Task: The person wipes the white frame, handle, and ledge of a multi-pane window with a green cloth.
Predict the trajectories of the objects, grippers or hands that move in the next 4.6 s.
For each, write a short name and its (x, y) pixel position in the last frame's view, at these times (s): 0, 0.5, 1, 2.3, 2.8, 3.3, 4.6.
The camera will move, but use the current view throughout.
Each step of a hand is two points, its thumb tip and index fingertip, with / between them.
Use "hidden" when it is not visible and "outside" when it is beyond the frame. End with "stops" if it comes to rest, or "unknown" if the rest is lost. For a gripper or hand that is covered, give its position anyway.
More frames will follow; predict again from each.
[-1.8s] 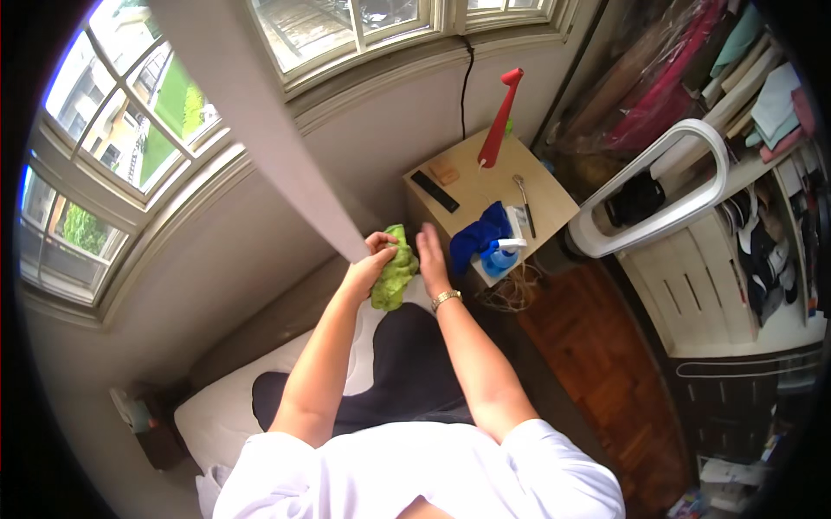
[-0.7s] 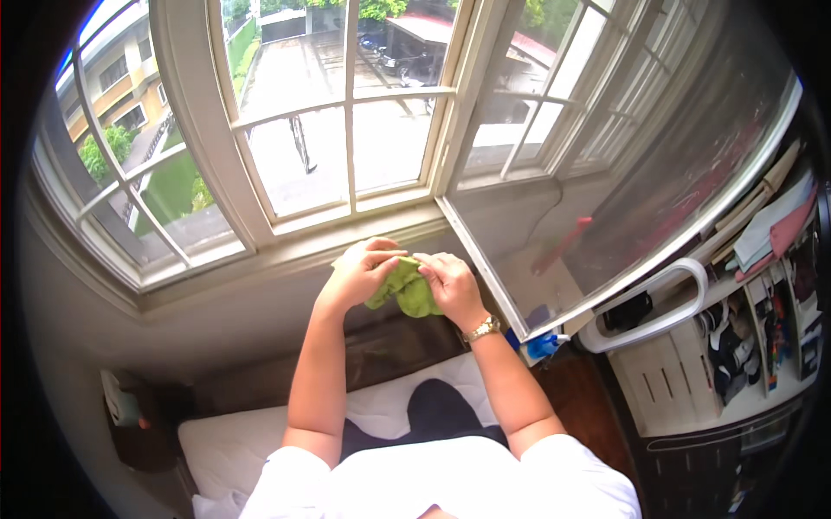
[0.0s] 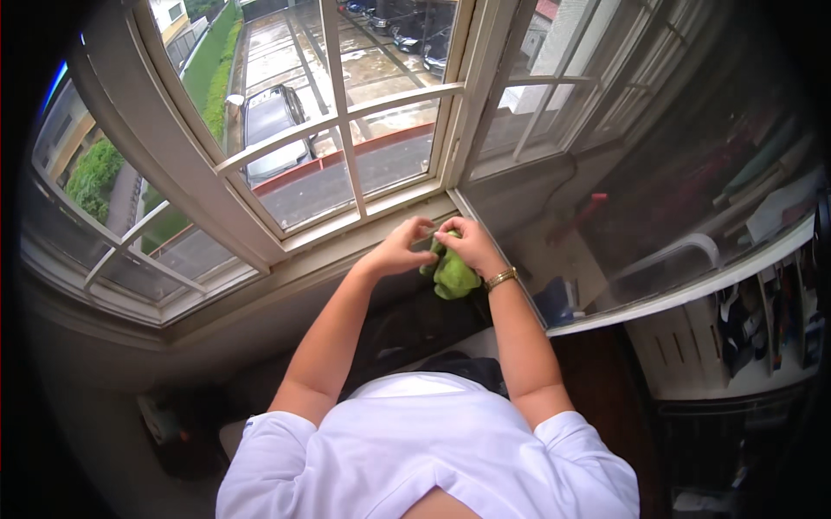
green cloth: (452, 272) (419, 244) (461, 229) (451, 206) (450, 211) (452, 213) (449, 225)
white-framed hinged window screen: (630, 162) (630, 162) (630, 162) (628, 172) (623, 179) (623, 185) (637, 199)
left hand: (431, 246)/(431, 227) (424, 198)/(434, 210) (457, 217)/(447, 190) (442, 216)/(448, 196) (439, 219)/(445, 200) (442, 223)/(451, 208) (445, 235)/(447, 214)
right hand: (434, 234)/(441, 224) (446, 229)/(448, 232) (513, 218)/(527, 189) (473, 203)/(471, 181) (507, 240)/(521, 200) (511, 236)/(514, 209) (512, 237)/(516, 210)

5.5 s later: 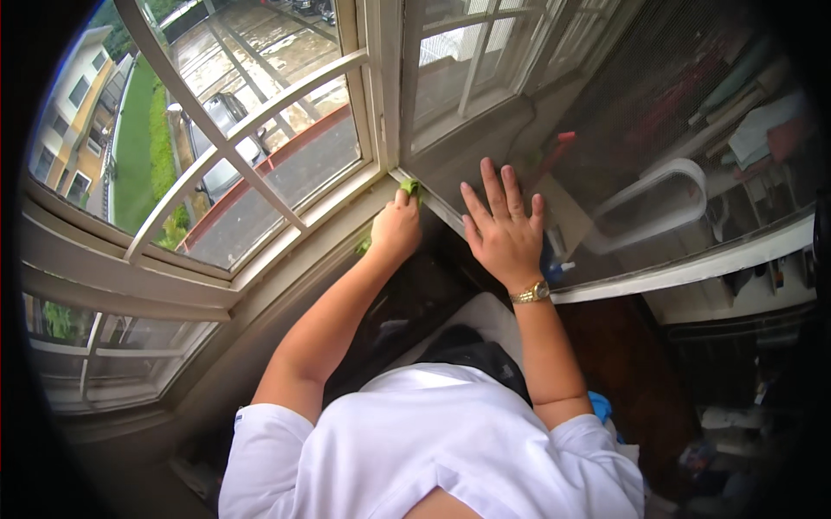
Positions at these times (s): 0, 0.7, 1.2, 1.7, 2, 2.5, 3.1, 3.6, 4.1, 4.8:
green cloth: (410, 191) (432, 259) (400, 241) (403, 242) (392, 241) (378, 261) (400, 176) (399, 263) (389, 259) (460, 283)
white-framed hinged window screen: (604, 136) (606, 129) (604, 125) (604, 125) (604, 125) (604, 125) (610, 134) (612, 135) (631, 128) (603, 150)
left hand: (409, 218)/(409, 202) (430, 245)/(442, 225) (388, 207)/(402, 196) (382, 226)/(391, 210) (369, 215)/(376, 202) (368, 200)/(384, 209) (401, 194)/(398, 179) (447, 245)/(446, 233) (441, 244)/(442, 236) (457, 261)/(463, 245)
right hand: (471, 211)/(468, 181) (471, 212)/(469, 186) (426, 244)/(432, 219) (420, 205)/(429, 206) (424, 193)/(435, 207) (392, 226)/(399, 214) (460, 219)/(458, 201) (489, 220)/(476, 204) (493, 224)/(479, 211) (498, 259)/(485, 242)

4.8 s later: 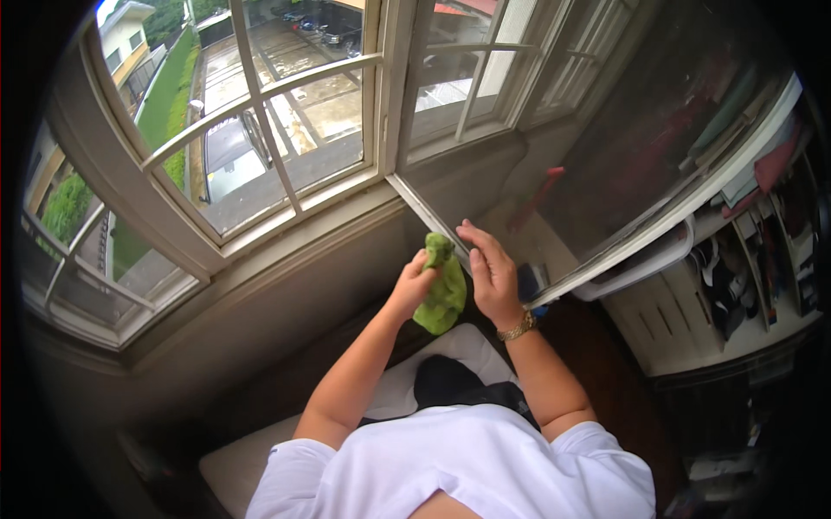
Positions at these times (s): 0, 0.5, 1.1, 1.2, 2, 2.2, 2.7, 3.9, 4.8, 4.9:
green cloth: (441, 288) (424, 289) (414, 296) (419, 299) (427, 317) (432, 304) (452, 285) (442, 247) (415, 287) (417, 289)
white-framed hinged window screen: (571, 136) (555, 193) (555, 193) (555, 193) (555, 193) (555, 193) (547, 194) (545, 187) stops
left hand: (440, 265)/(448, 252) (407, 269)/(429, 262) (376, 262)/(395, 265) (396, 272)/(403, 267) (428, 287)/(427, 277) (432, 270)/(429, 267) (437, 245)/(438, 242) (448, 244)/(444, 233) (472, 272)/(474, 260) (474, 275)/(475, 263)
right hand: (477, 248)/(466, 230) (433, 293)/(443, 264) (431, 289)/(438, 277) (438, 280)/(440, 273) (444, 288)/(451, 275) (459, 295)/(465, 286) (514, 284)/(512, 270) (515, 282)/(509, 276) (531, 282)/(521, 263) (531, 283)/(522, 263)

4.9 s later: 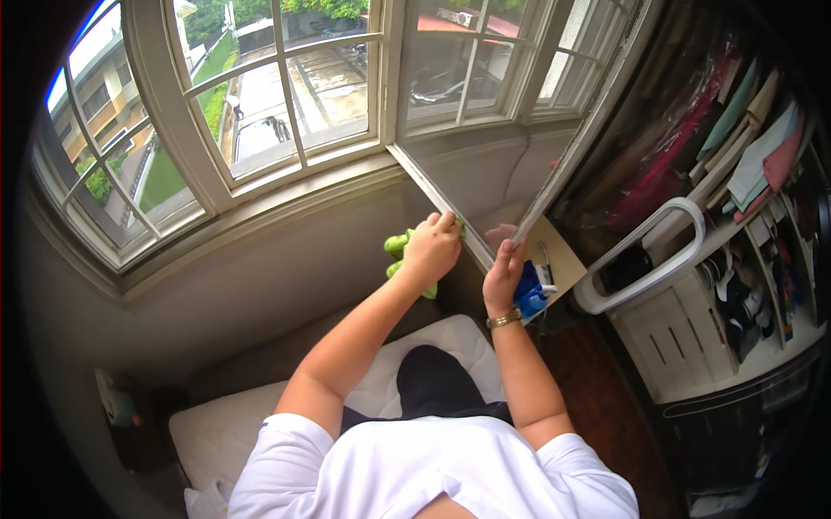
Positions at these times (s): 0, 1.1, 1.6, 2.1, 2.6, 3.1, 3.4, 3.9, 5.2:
green cloth: (399, 248) (445, 312) (428, 285) (422, 260) (432, 262) (455, 250) (481, 267) (478, 276) (410, 174)
white-framed hinged window screen: (504, 117) (501, 118) (502, 125) (502, 125) (502, 125) (497, 129) (500, 128) (505, 125) (538, 110)
left hand: (456, 239)/(458, 227) (471, 267)/(480, 260) (421, 234)/(430, 227) (410, 249)/(412, 236) (426, 241)/(420, 227) (459, 241)/(460, 229) (479, 277)/(485, 265) (480, 279)/(489, 263) (408, 179)/(411, 166)
right hand: (508, 238)/(502, 224) (500, 258)/(474, 246) (447, 264)/(425, 267) (443, 242)/(423, 241) (467, 252)/(452, 253) (522, 253)/(494, 233) unknown

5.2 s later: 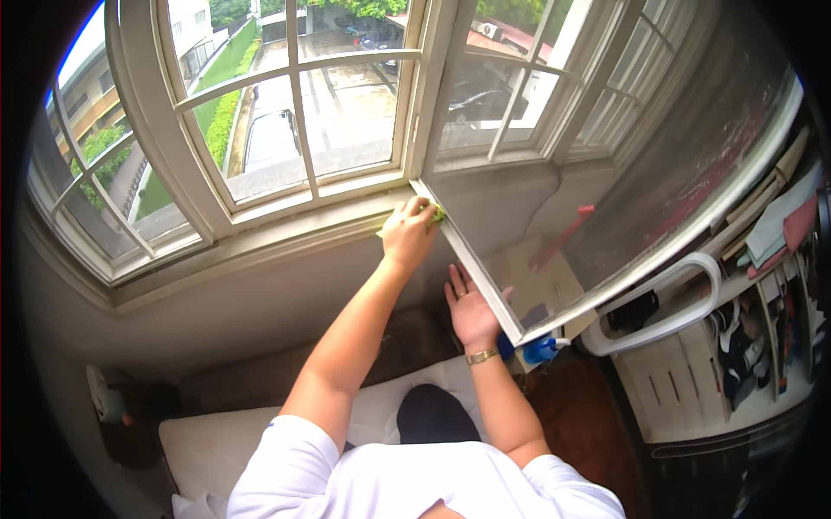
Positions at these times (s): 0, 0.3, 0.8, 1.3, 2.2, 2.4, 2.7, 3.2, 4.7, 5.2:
green cloth: (434, 215) (440, 227) (419, 203) (429, 229) (425, 282) (430, 310) (423, 232) (480, 294) (416, 215) (411, 212)
white-framed hinged window screen: (584, 162) (597, 156) (584, 159) (579, 165) (536, 170) (535, 172) (538, 174) (542, 180) (583, 165) (583, 153)
left hand: (431, 220)/(435, 206) (440, 232)/(441, 219) (424, 208)/(420, 200) (429, 218)/(428, 207) (423, 253)/(415, 244) (433, 283)/(422, 274) (428, 235)/(417, 225) (496, 321)/(493, 311) (415, 188)/(410, 179) (421, 191)/(415, 185)
right hand: (513, 282)/(473, 259) (503, 273)/(460, 254) (504, 270)/(460, 252) (509, 276)/(465, 259) (484, 294)/(460, 289) (452, 300)/(455, 279) (470, 295)/(462, 283) (512, 298)/(489, 285) (487, 240)/(443, 229) (483, 246)/(445, 237)

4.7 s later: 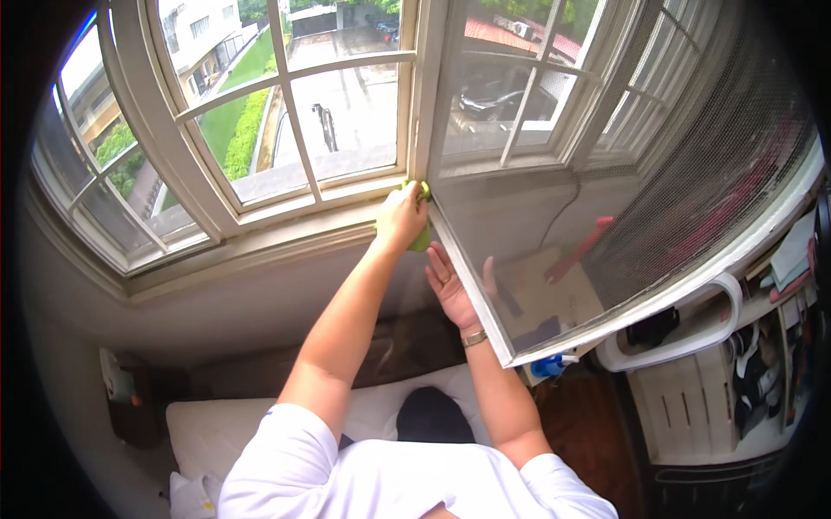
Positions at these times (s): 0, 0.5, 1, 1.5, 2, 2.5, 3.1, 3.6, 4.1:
green cloth: (421, 223) (416, 219) (393, 239) (363, 239) (376, 199) (414, 193) (382, 206) (401, 205) (382, 219)
white-framed hinged window screen: (597, 175) (598, 162) (624, 160) stops
left hand: (421, 195)/(416, 186) (426, 199)/(421, 191) (393, 212)/(386, 209) (345, 217)/(343, 195) (363, 229)/(363, 216) (374, 211)/(374, 186) (362, 217)/(361, 186) (358, 215)/(358, 181) (372, 234)/(364, 194)
right hand: (492, 252)/(446, 239) (487, 259)/(446, 248) (452, 274)/(434, 264) (384, 245)/(389, 235) (373, 210)/(376, 193) (403, 198)/(418, 189) (385, 211)/(392, 201) (392, 215)/(406, 195) (382, 216)/(389, 199)

